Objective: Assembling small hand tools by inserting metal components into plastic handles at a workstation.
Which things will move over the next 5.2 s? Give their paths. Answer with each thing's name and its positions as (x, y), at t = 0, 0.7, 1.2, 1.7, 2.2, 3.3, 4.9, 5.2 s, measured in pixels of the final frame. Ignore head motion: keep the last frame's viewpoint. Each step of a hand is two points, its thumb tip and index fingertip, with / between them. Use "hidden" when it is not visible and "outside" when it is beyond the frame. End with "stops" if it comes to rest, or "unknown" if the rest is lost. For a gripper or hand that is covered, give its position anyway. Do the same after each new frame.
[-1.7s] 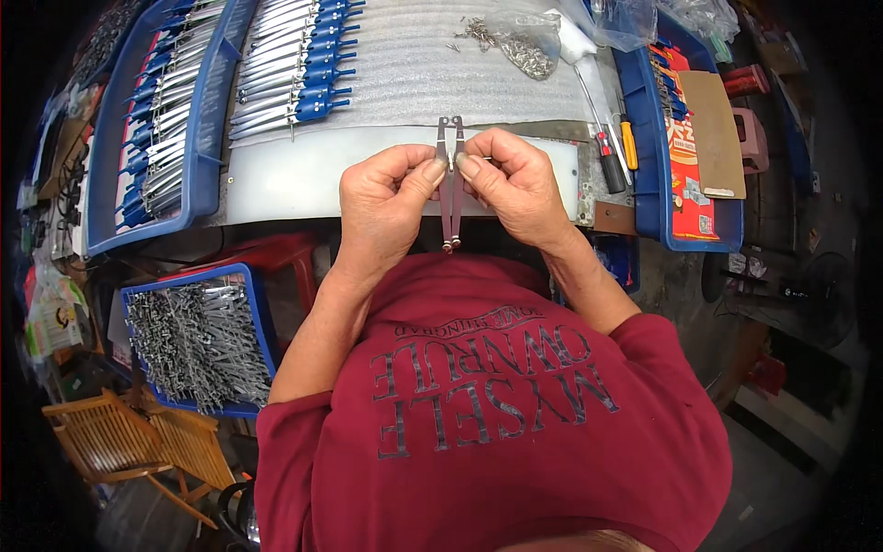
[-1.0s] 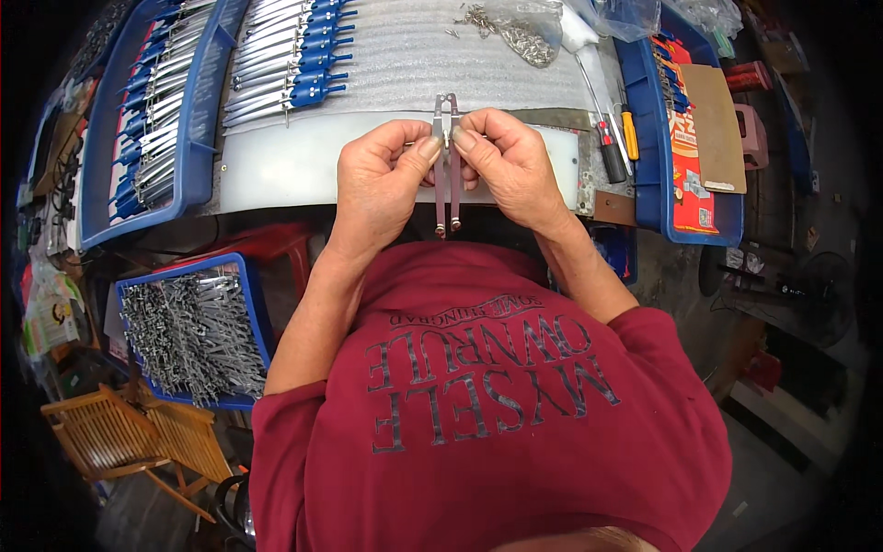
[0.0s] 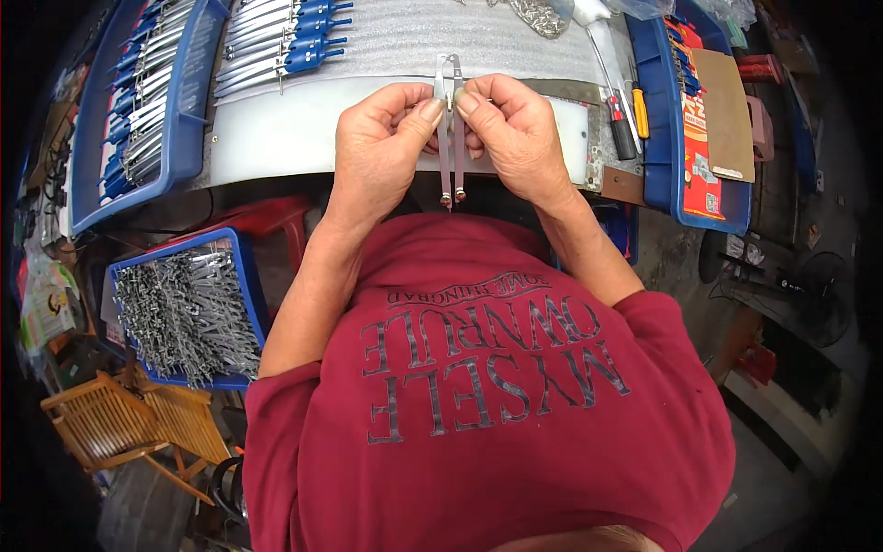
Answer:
metal compass legs with threaded spindle: (450, 127) (455, 130) (454, 130) (454, 131) (453, 134) (452, 131) (443, 93) (449, 109)
left hand: (441, 106)/(446, 95) (453, 129)/(451, 97) (452, 124)/(453, 96) (452, 125)/(454, 97) (451, 128)/(455, 103) (448, 121)/(447, 97) (443, 114)/(442, 90) (439, 129)/(441, 87)
right hand: (460, 97)/(453, 107) (466, 105)/(458, 112) (465, 104)/(455, 107) (465, 104)/(456, 109) (462, 109)/(458, 119) (466, 105)/(456, 113) (492, 86)/(476, 85) (501, 91)/(486, 107)

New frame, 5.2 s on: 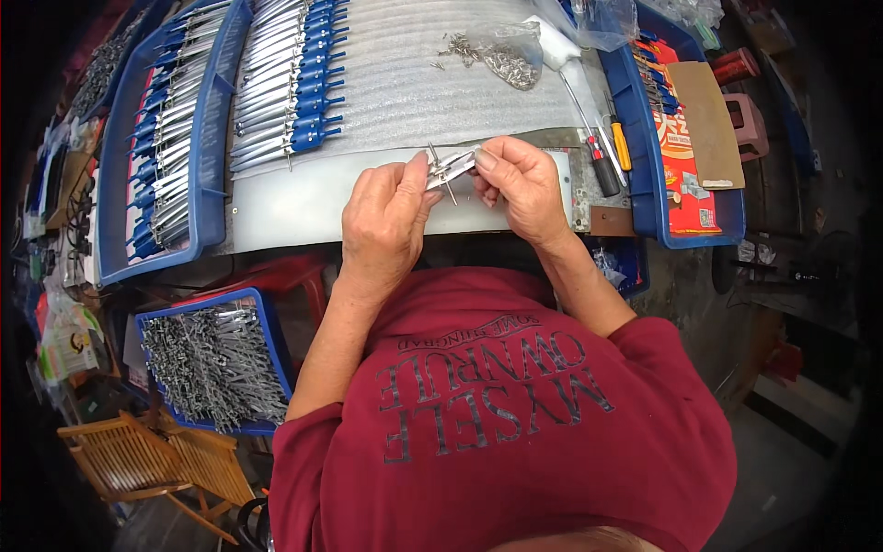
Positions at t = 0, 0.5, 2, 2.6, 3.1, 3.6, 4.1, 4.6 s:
metal compass legs with threaded spindle: (436, 177) (437, 181) (439, 178) (438, 149) (427, 153) (428, 152) (432, 147) (430, 160)
left hand: (430, 195)/(426, 158) (428, 198)/(424, 170) (437, 194)/(432, 167) (430, 165)/(432, 142) (421, 165)/(420, 141) (423, 164)/(420, 139) (424, 160)/(422, 138) (426, 177)/(421, 151)
right hand: (479, 155)/(469, 169) (491, 168)/(472, 167) (478, 158)/(476, 170) (483, 128)/(485, 143) (576, 5)/(570, 5) (557, 9)/(564, 12) outside (533, 96)/(523, 100)

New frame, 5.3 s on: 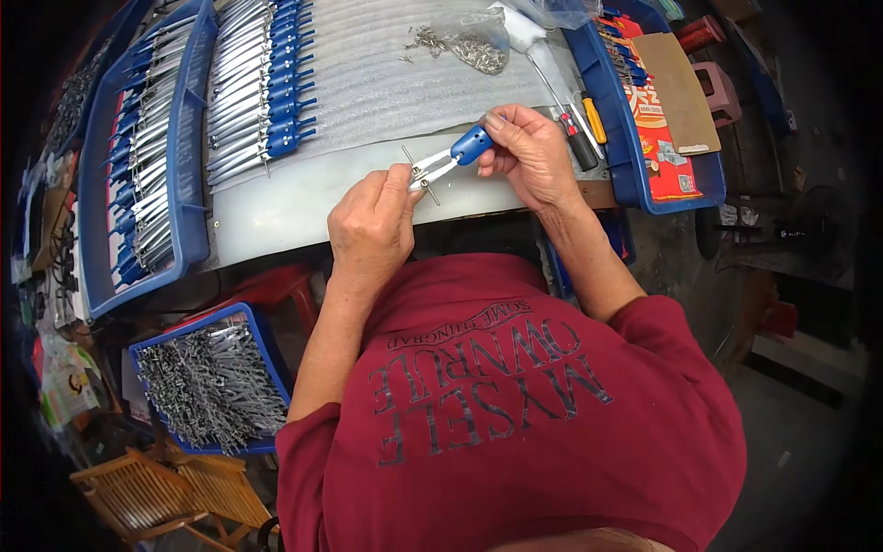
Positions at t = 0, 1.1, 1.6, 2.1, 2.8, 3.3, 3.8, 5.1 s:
metal compass legs with threaded spindle: (415, 178) (417, 186) (416, 187) (415, 189) (416, 189) (410, 195) (414, 209) (420, 215)
blue plastic compass handle: (472, 145) (464, 160) (464, 162) (463, 163) (458, 169) (450, 177) (455, 192) (451, 200)
left hand: (413, 192)/(407, 168) (423, 197)/(412, 178) (422, 198)/(413, 180) (422, 199)/(414, 182) (423, 202)/(411, 179) (414, 209)/(404, 187) (416, 224)/(407, 201) (421, 228)/(412, 203)
right hand: (491, 117)/(481, 123) (490, 136)/(483, 141) (492, 135)/(482, 144) (489, 138)/(482, 147) (483, 151)/(476, 153) (470, 166)/(461, 152) (462, 209)/(452, 175) (461, 215)/(449, 180)

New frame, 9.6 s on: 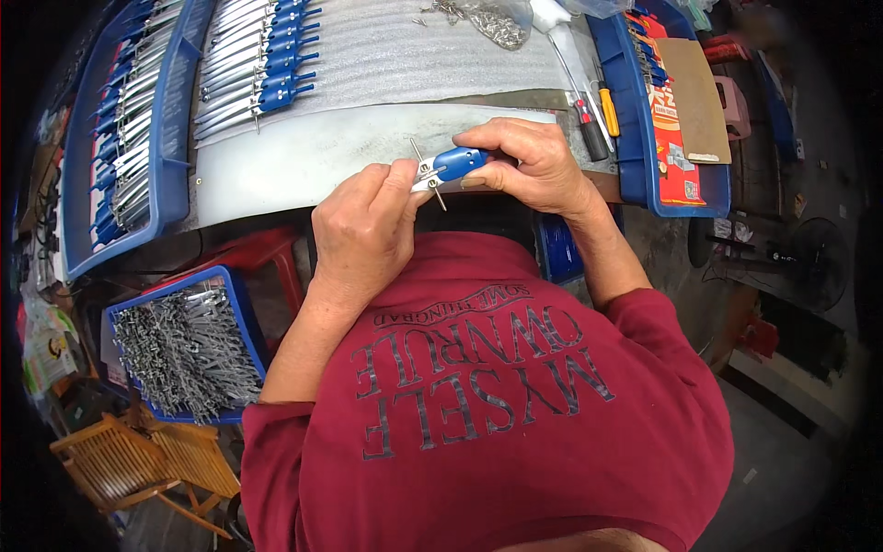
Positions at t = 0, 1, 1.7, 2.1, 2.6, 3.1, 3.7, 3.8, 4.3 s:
metal compass legs with threaded spindle: (419, 177) (419, 176) (402, 162) (393, 147) (395, 145) stops
blue plastic compass handle: (459, 163) (458, 162) (441, 147) (428, 132) stops
small metal screw: hidden hidden hidden hidden hidden hidden (435, 63) (436, 92) (437, 115)
left hand: (413, 191)/(411, 163) (415, 189)/(410, 162) (398, 175)/(396, 148) (390, 159)/(389, 136) (392, 157)/(387, 138) (398, 159)/(388, 141) (396, 156)/(389, 138) stops
right hand: (465, 182)/(462, 140) (465, 180)/(459, 141) (472, 169)/(462, 112) (489, 88)/(485, 76) (445, 27)/(446, 23) (437, 19)/(436, 20) (440, 60)/(441, 66) (442, 89)/(443, 92) (445, 114)/(446, 111)

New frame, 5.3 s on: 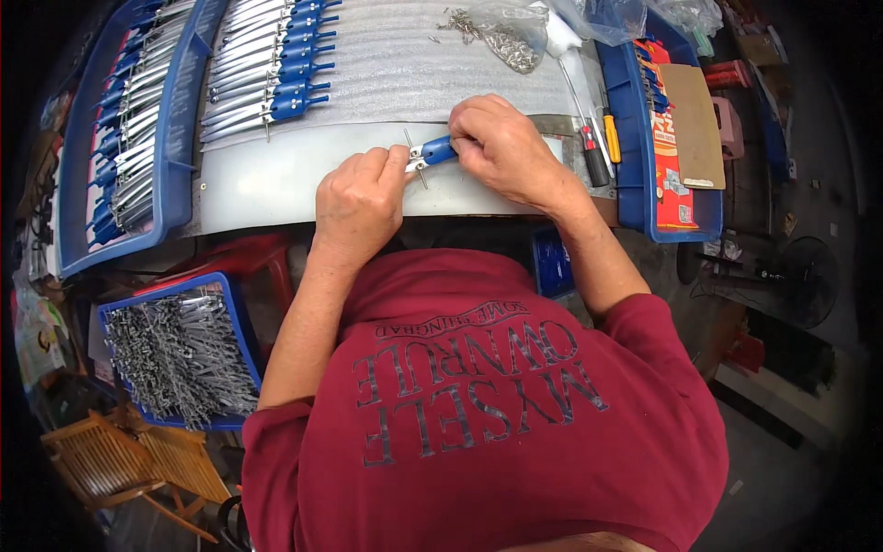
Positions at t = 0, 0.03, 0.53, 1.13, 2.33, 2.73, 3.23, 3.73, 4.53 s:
small metal screw: hidden hidden hidden hidden (471, 82) (460, 142) (454, 147) hidden hidden
right hand: (460, 140)/(463, 135) (460, 140)/(464, 134) (464, 77)/(465, 70) (443, 36)/(449, 35) (475, 85)/(478, 83) (470, 145)/(474, 140) (464, 146)/(467, 143) (462, 144)/(475, 128) (458, 136)/(454, 136)

